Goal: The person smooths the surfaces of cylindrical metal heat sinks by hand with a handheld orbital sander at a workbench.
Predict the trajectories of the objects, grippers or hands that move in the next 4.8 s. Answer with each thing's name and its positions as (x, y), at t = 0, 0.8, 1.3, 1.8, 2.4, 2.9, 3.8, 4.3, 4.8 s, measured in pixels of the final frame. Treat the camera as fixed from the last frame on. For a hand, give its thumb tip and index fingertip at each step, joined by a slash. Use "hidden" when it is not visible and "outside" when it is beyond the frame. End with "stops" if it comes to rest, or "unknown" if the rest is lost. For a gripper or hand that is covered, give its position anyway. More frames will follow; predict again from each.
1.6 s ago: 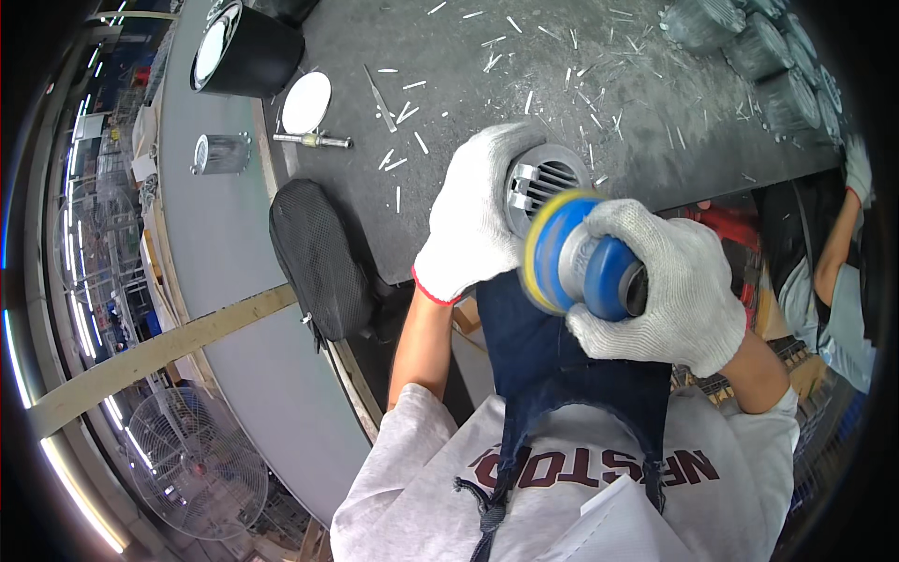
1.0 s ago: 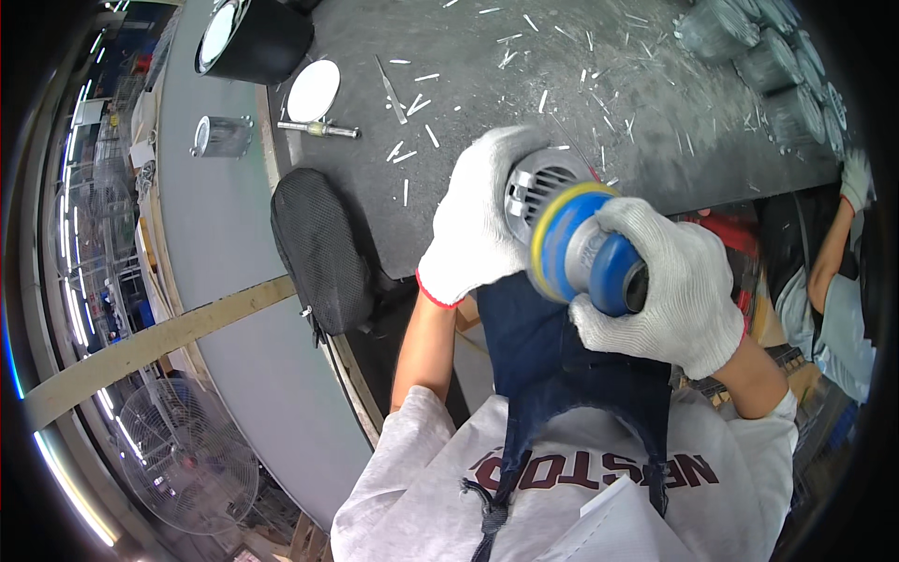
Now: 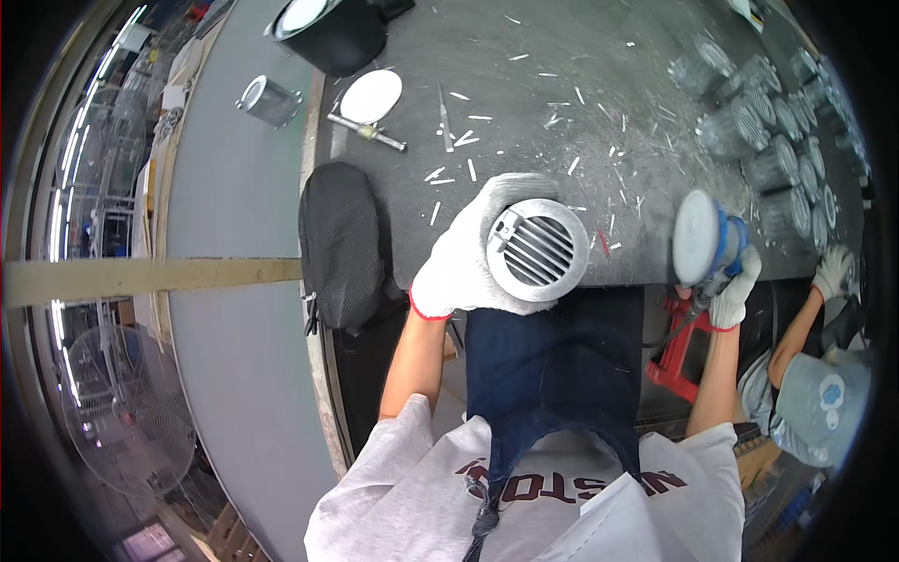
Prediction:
blue and yellow orbital sander: (708, 242) (705, 232) (684, 242) (688, 235) (693, 239) (663, 247) (586, 311) (631, 263) (629, 232)
cylindrical metal heat sink: (537, 250) (251, 169) (297, 150) stops
cylindrical metal heat sink: (730, 131) (730, 131) (730, 131) (716, 119) (530, 228) (535, 222) (539, 211) (557, 239) (559, 241)
left hand: (543, 304)/(542, 192) (271, 148)/(231, 179) (597, 63)/(546, 3) (733, 147)/(700, 85) (526, 265)/(535, 198) (528, 250)/(538, 187) (528, 236)/(536, 178) (546, 264)/(562, 212) (542, 256)/(560, 208)
right hand: (742, 245)/(723, 221) (742, 231)/(707, 210) (724, 234)/(703, 224) (727, 232)/(713, 222) (731, 218)/(699, 205) (653, 259)/(677, 218) (589, 333)/(601, 277) (624, 297)/(647, 233) (628, 263)/(648, 205)

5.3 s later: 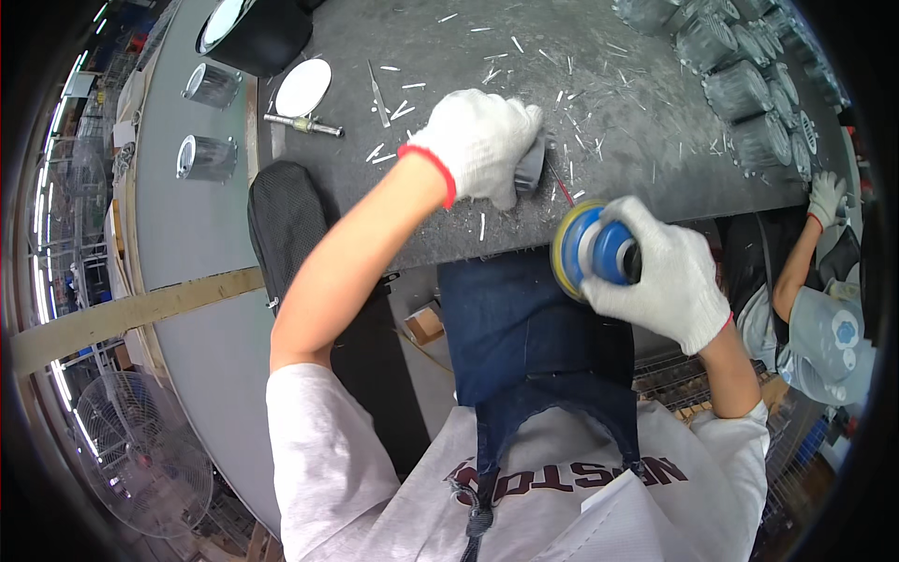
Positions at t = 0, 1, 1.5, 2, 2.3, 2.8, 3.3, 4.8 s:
blue and yellow orbital sander: (594, 253) (586, 187) (648, 229) (628, 237) (595, 234) (569, 212) (538, 196) (613, 228)
cylindrical metal heat sink: (520, 160) (522, 188) (516, 209) (522, 217) (522, 217) (489, 196) (456, 184) (493, 198)
left hand: (502, 198)/(515, 136) (496, 224)/(513, 166) (509, 232)/(532, 175) (497, 229)/(527, 181) (495, 230)/(527, 180) (491, 232)/(512, 146) (463, 234)/(476, 132) (491, 259)/(509, 143)
right hand: (590, 284)/(609, 222) (585, 220)/(598, 155) (642, 253)/(660, 195) (631, 270)/(641, 205) (598, 270)/(609, 203) (563, 255)/(583, 174) (552, 241)/(542, 157) (619, 289)/(624, 195)

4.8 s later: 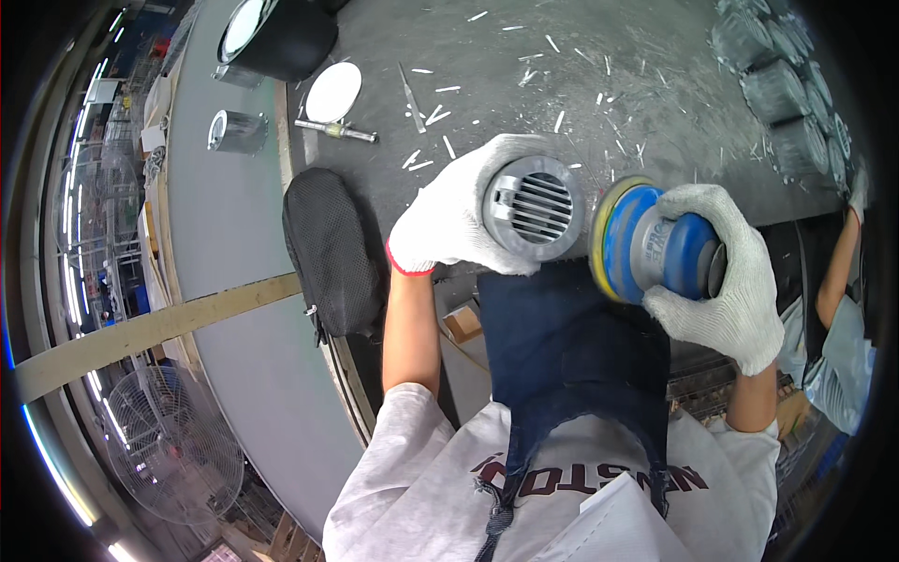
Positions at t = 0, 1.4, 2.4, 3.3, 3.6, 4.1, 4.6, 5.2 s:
blue and yellow orbital sander: (655, 246) (596, 273) (598, 264) (585, 267) (549, 346) (739, 152) (725, 173) (707, 185)
cylindrical metal heat sink: (532, 208) (553, 217) (549, 215) (549, 211) (543, 202) (345, 165) (236, 196) (241, 184)
left hand: (531, 273)/(548, 153) (546, 273)/(569, 166) (569, 248)/(536, 163) (560, 243)/(537, 156) (562, 253)/(533, 148) (403, 182)/(344, 103) (247, 175)/(219, 220) (741, 98)/(697, 14)
right hand: (658, 308)/(666, 212) (603, 318)/(610, 234) (591, 309)/(607, 221) (578, 310)/(598, 228) (562, 391)/(571, 313) (778, 158)/(745, 141) (761, 168)/(731, 147) (745, 169)/(716, 155)

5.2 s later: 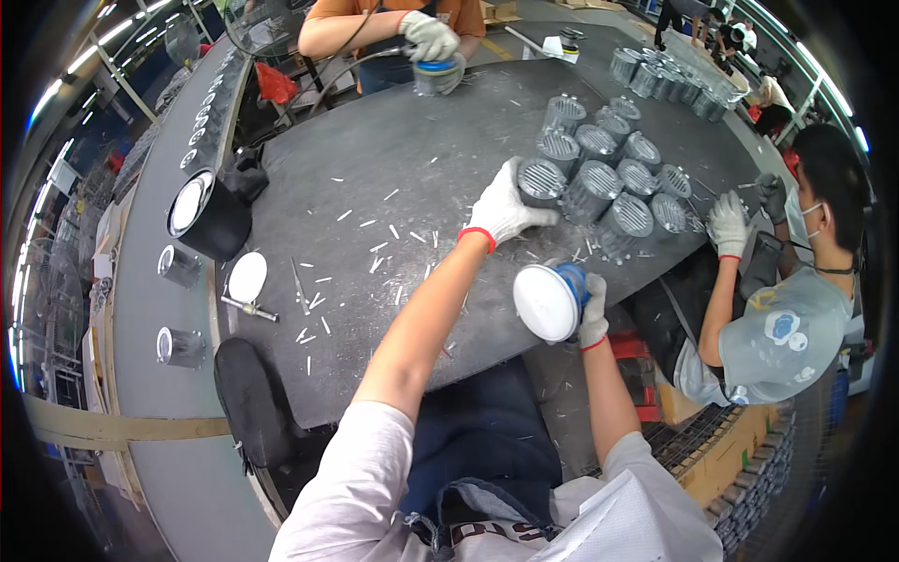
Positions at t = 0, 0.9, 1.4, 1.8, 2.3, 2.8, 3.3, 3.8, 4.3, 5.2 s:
blue and yellow orbital sander: (552, 299) (551, 286) (452, 377) (445, 368) (482, 378) (461, 371) (468, 360) (404, 358) (427, 354) (469, 348)
cylindrical metal heat sink: (538, 187) (403, 362) (407, 355) (405, 358) (406, 343) (417, 370) (414, 371) (353, 357) (383, 374) (396, 355)
left hand: (552, 218)/(513, 160) (403, 384)/(402, 332) (406, 386)/(395, 344) (404, 387)/(398, 340) (389, 370)/(397, 316) (406, 385)/(412, 343) (408, 392)/(417, 339) (374, 395)/(369, 320) (393, 391)/(399, 333) (391, 384)/(377, 352)
right hand: (583, 271)/(557, 271) (574, 269)/(547, 265) (457, 403)/(452, 352) (448, 397)/(450, 351) (476, 403)/(485, 348) (469, 397)/(464, 342) (475, 386)/(470, 335) (420, 384)/(406, 329) (449, 383)/(427, 325) (473, 371)/(469, 315)

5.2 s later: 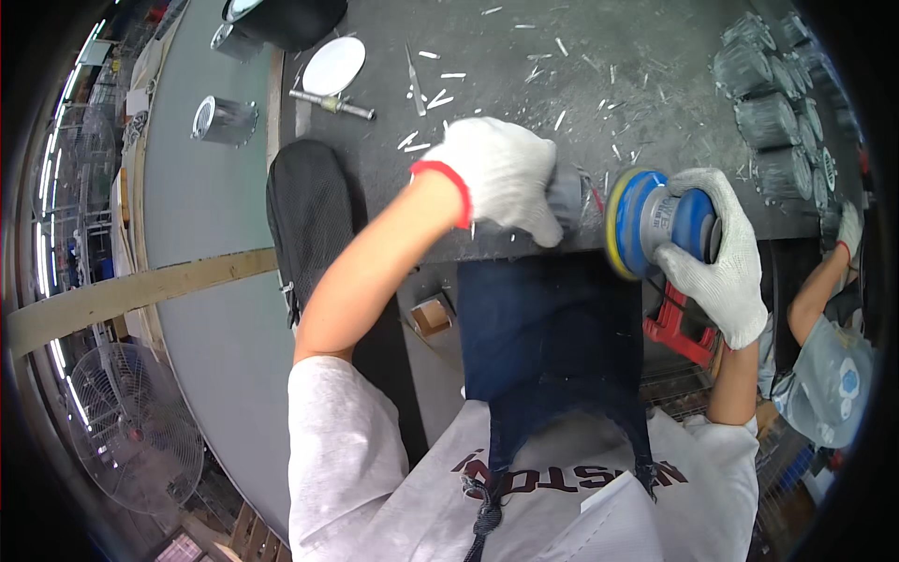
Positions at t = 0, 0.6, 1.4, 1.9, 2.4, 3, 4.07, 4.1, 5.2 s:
blue and yellow orbital sander: (660, 225) (616, 163) (598, 224) (615, 176) (596, 240) (594, 164) (746, 167) stops
cylindrical metal heat sink: (553, 197) (548, 188) (551, 184) (535, 185) (551, 199) (528, 193) (547, 230) (548, 229) (224, 156)
left hand: (529, 233)/(513, 185) (535, 222)/(530, 160) (561, 222)/(549, 130) (539, 235)/(545, 133) (555, 214)/(532, 137) (549, 232)/(513, 141) (562, 287)/(560, 164) (563, 284)/(558, 158) (230, 140)/(199, 178)
right hand: (656, 255)/(672, 185) (605, 191)/(623, 130) (605, 251)/(614, 184) (624, 224)/(622, 151) (592, 270)/(612, 202) (606, 189)/(616, 132) (758, 156)/(760, 148) (759, 154)/(762, 147) (625, 178)/(643, 170)

